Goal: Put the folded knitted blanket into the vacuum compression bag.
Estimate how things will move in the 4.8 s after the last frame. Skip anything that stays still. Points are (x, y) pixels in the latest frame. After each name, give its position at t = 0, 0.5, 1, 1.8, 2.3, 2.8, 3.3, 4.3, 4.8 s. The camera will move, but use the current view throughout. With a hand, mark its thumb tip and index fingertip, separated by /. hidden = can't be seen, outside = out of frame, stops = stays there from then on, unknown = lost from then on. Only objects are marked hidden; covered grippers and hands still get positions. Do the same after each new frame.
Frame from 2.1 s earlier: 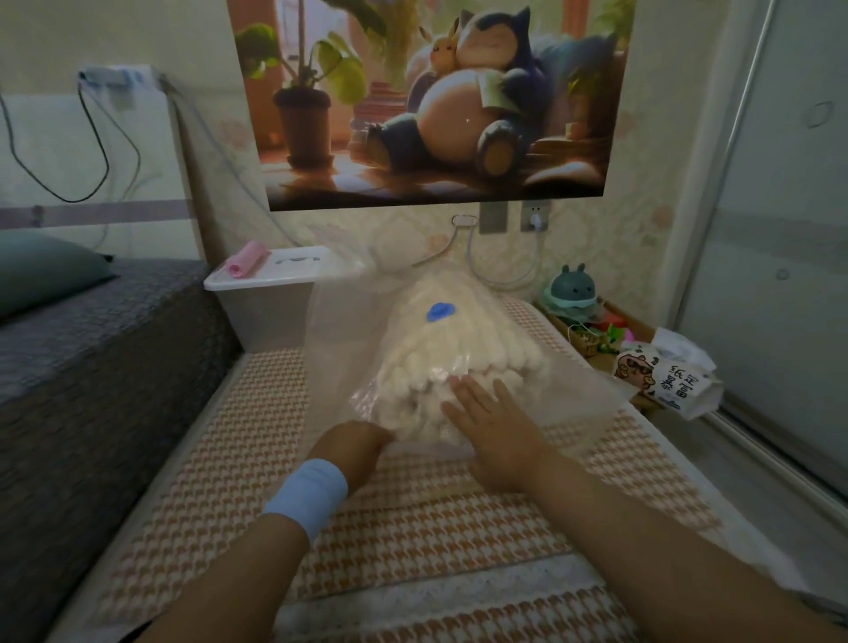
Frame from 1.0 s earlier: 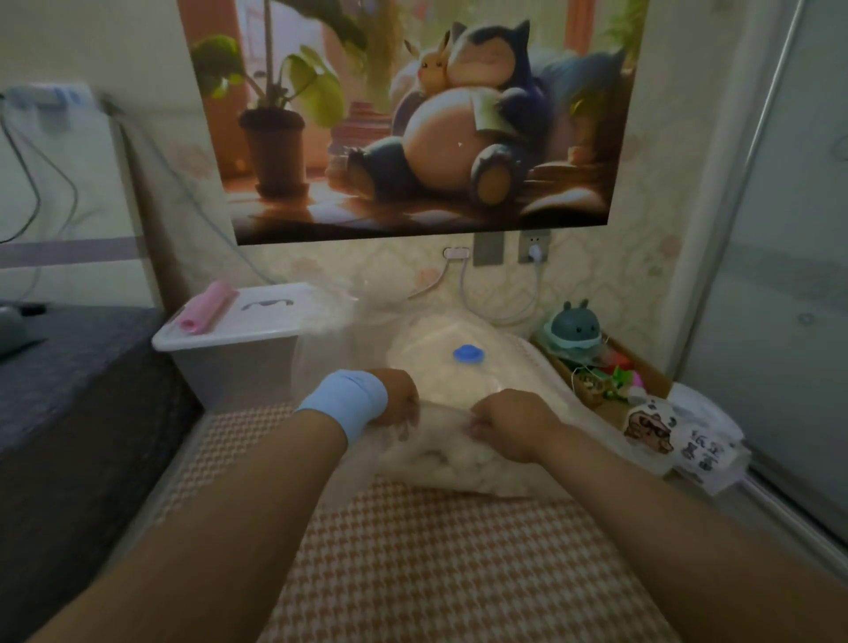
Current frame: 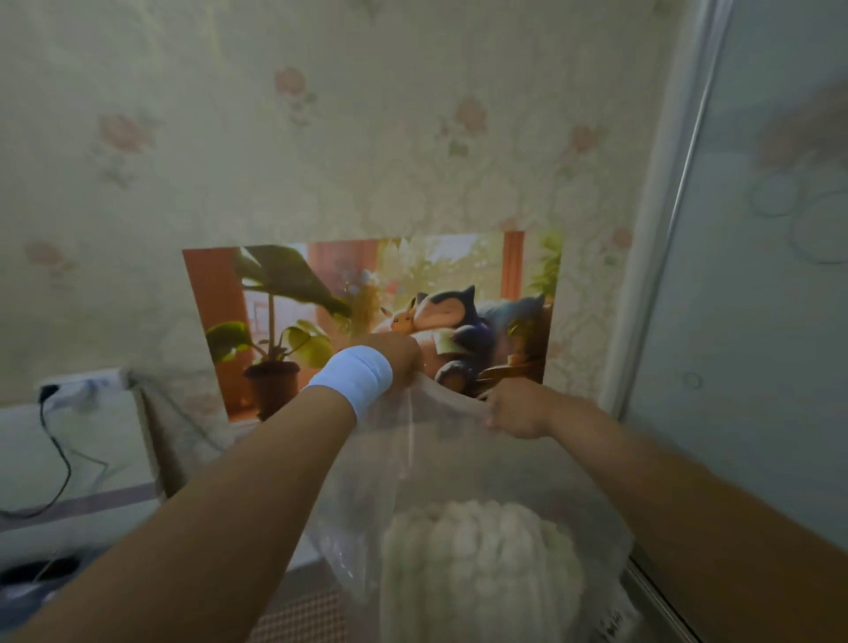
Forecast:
clear vacuum bag with blue valve: (457, 510) (432, 517) (424, 502) (424, 523) (415, 497) (417, 480) (434, 509) (414, 511) (473, 514)
cream knitted blanket: (480, 577) (438, 620) (404, 570) (422, 596) (414, 562) (404, 543) (429, 580) (401, 568) (461, 574)
left hand: (408, 376)/(412, 373) (335, 426)/(340, 403) (388, 377)/(392, 376) (403, 439)/(404, 442) (398, 424)/(395, 433) (382, 424)/(384, 405) (399, 408)/(405, 414) (313, 447)/(318, 433) (392, 427)/(397, 433)
right hand: (477, 423)/(491, 430) (455, 417)/(459, 421) (418, 361)/(402, 345) (420, 407)/(425, 404) (442, 378)/(434, 369) (438, 351)/(434, 349) (454, 413)/(448, 405) (437, 406)/(439, 404) (534, 419)/(532, 405)

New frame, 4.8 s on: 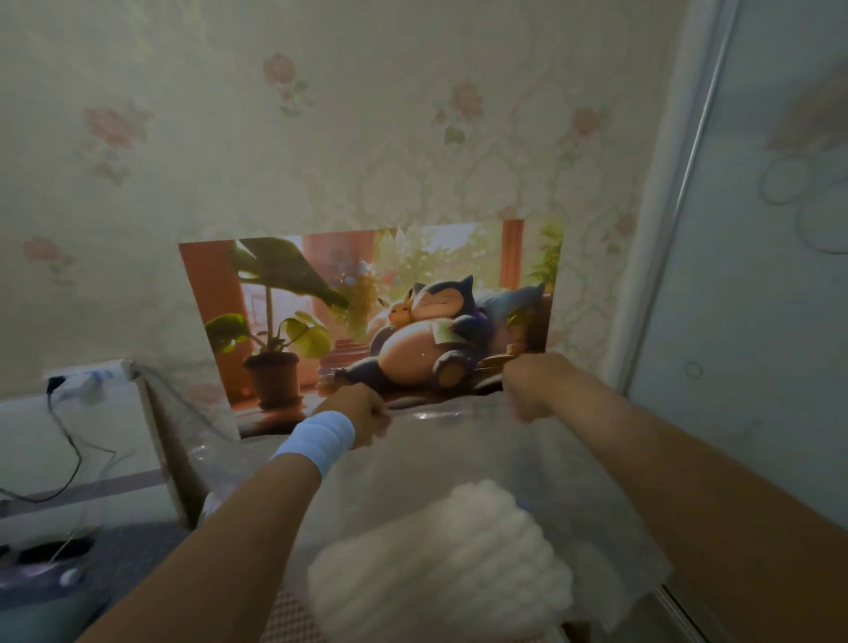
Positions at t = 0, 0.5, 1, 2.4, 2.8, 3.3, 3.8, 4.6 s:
clear vacuum bag with blue valve: (457, 510) (490, 513) (486, 504) (393, 507) (428, 466) (419, 437) outside outside
cream knitted blanket: (444, 567) (494, 574) (477, 567) (435, 568) (480, 516) (464, 442) (462, 606) outside
left hand: (381, 424)/(385, 431) (436, 434)/(439, 424) (455, 393)/(448, 386) (364, 378)/(368, 361) (377, 346)/(379, 348) (400, 370)/(395, 369) unknown
right hand: (518, 418)/(518, 404) (490, 426)/(486, 395) (477, 366)/(480, 351) (489, 420)/(494, 425) (470, 352)/(471, 355) (493, 344)/(496, 348) outside outside/(507, 611)

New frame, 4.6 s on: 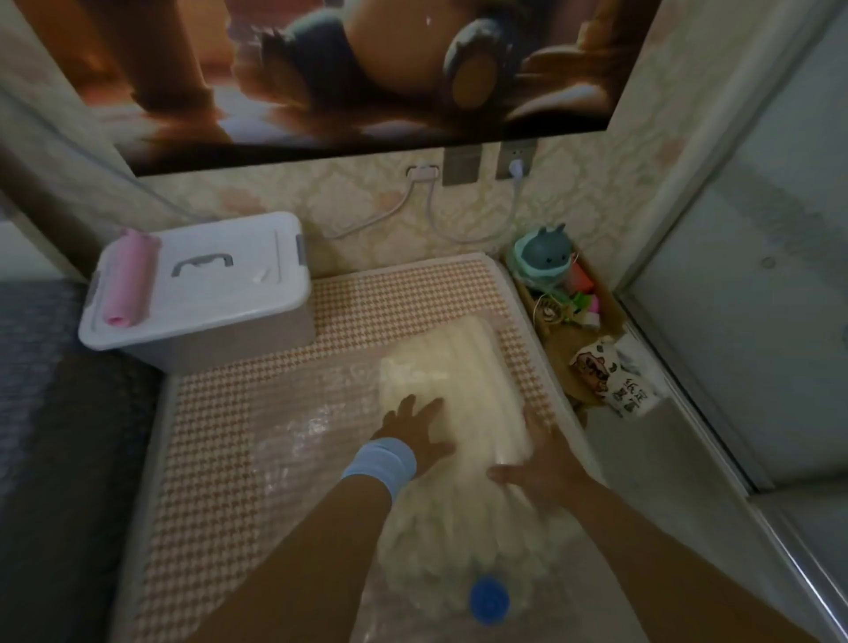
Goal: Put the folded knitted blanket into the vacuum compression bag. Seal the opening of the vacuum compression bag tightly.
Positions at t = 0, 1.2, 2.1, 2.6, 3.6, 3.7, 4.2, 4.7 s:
clear vacuum bag with blue valve: (417, 491) (439, 423) (372, 398) (372, 398) (372, 398) (372, 398) (424, 400) (441, 375)
cream knitted blanket: (457, 457) (444, 369) (446, 387) (446, 387) (446, 387) (446, 387) (456, 399) (460, 358)
small white sealing clip: (261, 276) hidden hidden (254, 295) (296, 373) (321, 392) (432, 408) (411, 372)
left hand: (453, 446)/(438, 396) (402, 551)/(365, 478) (331, 399)/(314, 367) (240, 314)/(228, 290) (289, 381)/(291, 376) (308, 397)/(315, 399) (432, 412)/(432, 410) (416, 372)/(415, 374)
right hand: (480, 470)/(527, 404) (446, 530)/(453, 477) (359, 395)/(352, 370) (275, 306)/(258, 281) (279, 390)/(280, 379) (305, 411)/(312, 391) (436, 427)/(451, 377) (435, 371)/(447, 329)

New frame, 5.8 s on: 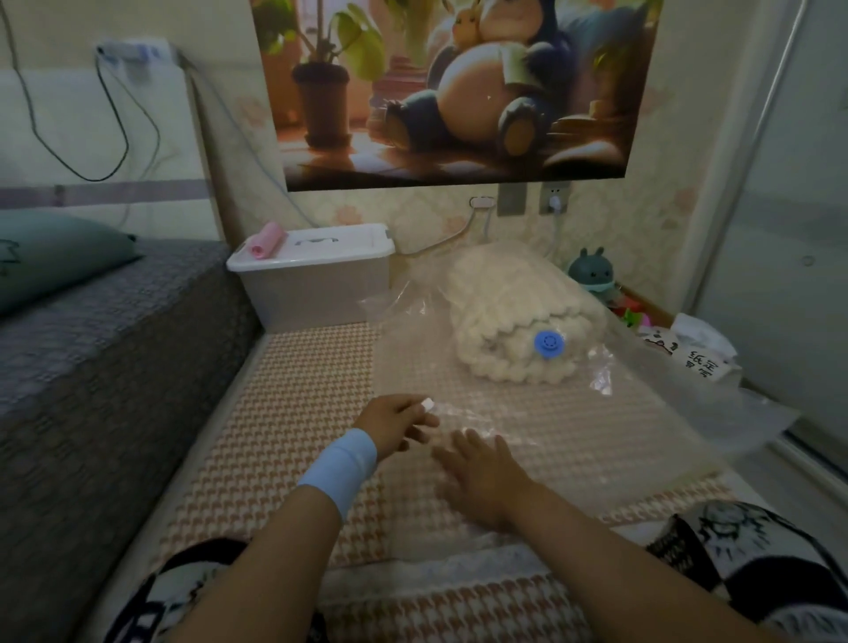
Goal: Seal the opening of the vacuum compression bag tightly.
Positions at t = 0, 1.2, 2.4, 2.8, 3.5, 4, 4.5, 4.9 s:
clear vacuum bag with blue valve: (530, 391) (530, 390) (536, 375) stops
small white sealing clip: (428, 404) (390, 529) (383, 506) (385, 506) (382, 505) (386, 511) (394, 521) (400, 521)
left hand: (427, 404)/(433, 405) (393, 526)/(390, 542) (388, 517)/(398, 513) (395, 514)/(401, 513) (392, 515)/(396, 518) (396, 524)/(401, 519) (401, 532)/(405, 532) (400, 526)/(403, 521)
right hand: (436, 482)/(434, 448) (412, 545)/(404, 482) (392, 509)/(395, 521) (396, 497)/(404, 520) (397, 497)/(400, 529) (395, 504)/(405, 528) (400, 519)/(399, 540) (409, 509)/(410, 531)

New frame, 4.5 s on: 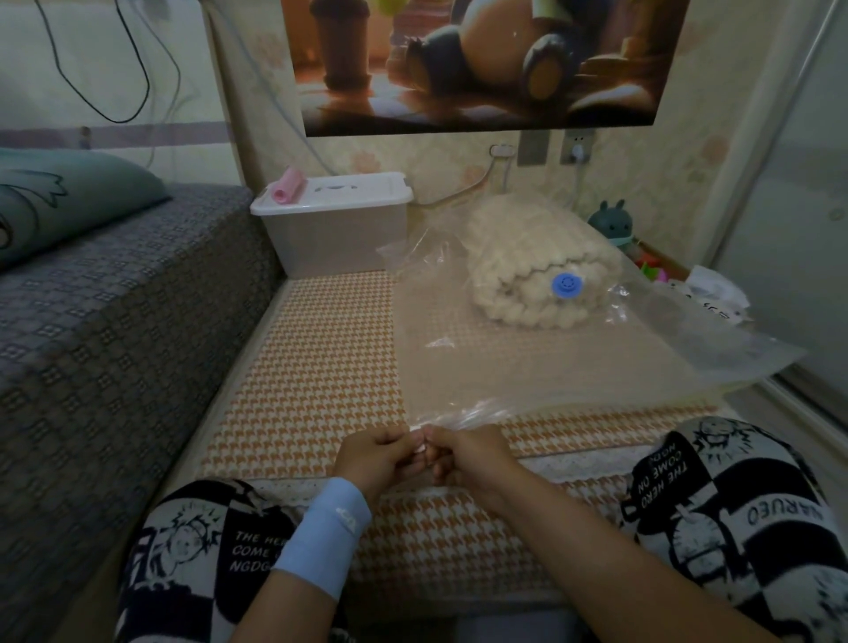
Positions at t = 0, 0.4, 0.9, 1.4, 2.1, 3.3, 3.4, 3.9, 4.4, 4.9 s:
small white sealing clip: (416, 431) (421, 432) (426, 430) (432, 435) (430, 451) hidden hidden hidden hidden hidden
left hand: (422, 440)/(426, 439) (421, 436)/(424, 432) (427, 435)/(431, 436) (434, 438)/(433, 444) (421, 450)/(425, 455) (427, 448)/(430, 457) (431, 452)/(434, 460) (424, 445)/(427, 455) (425, 443)/(429, 447) (409, 431)/(412, 439)
right hand: (421, 430)/(420, 447) (429, 422)/(430, 441) (431, 425)/(427, 452) (439, 425)/(440, 462) (429, 441)/(427, 467) (438, 440)/(439, 461) (439, 443)/(441, 464) (470, 428)/(470, 443) (441, 431)/(442, 447) (492, 416)/(487, 428)

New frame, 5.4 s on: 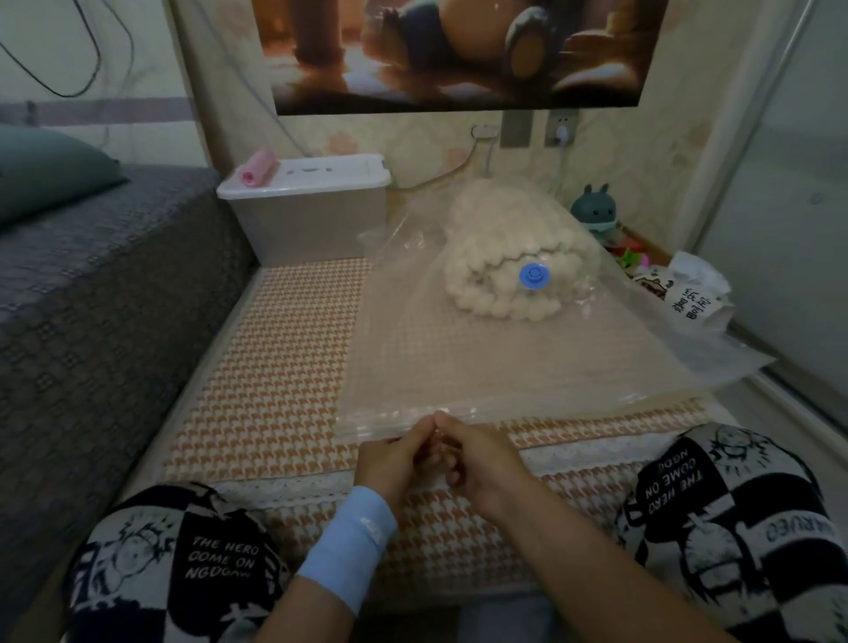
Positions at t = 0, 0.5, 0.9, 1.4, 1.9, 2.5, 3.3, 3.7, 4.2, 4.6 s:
clear vacuum bag with blue valve: (510, 325) (505, 328) (496, 327) (495, 328) (486, 327) (483, 330) (488, 325) (490, 326) (479, 324) (472, 323)
left hand: (434, 417)/(437, 434) (410, 423)/(412, 432) (408, 407)/(417, 419) (426, 419)/(433, 433) (399, 410)/(406, 420) (475, 408)/(474, 427) (518, 393)/(524, 412) (514, 404)/(518, 418) (479, 391)/(489, 407) (539, 404)/(535, 426)
right hand: (434, 417)/(430, 434) (468, 412)/(468, 421) (471, 402)/(471, 413) (444, 414)/(445, 424) (504, 402)/(501, 413) (478, 413)/(473, 422) (542, 404)/(544, 413) (537, 405)/(537, 411) (570, 403)/(566, 410) (540, 413)/(537, 419)

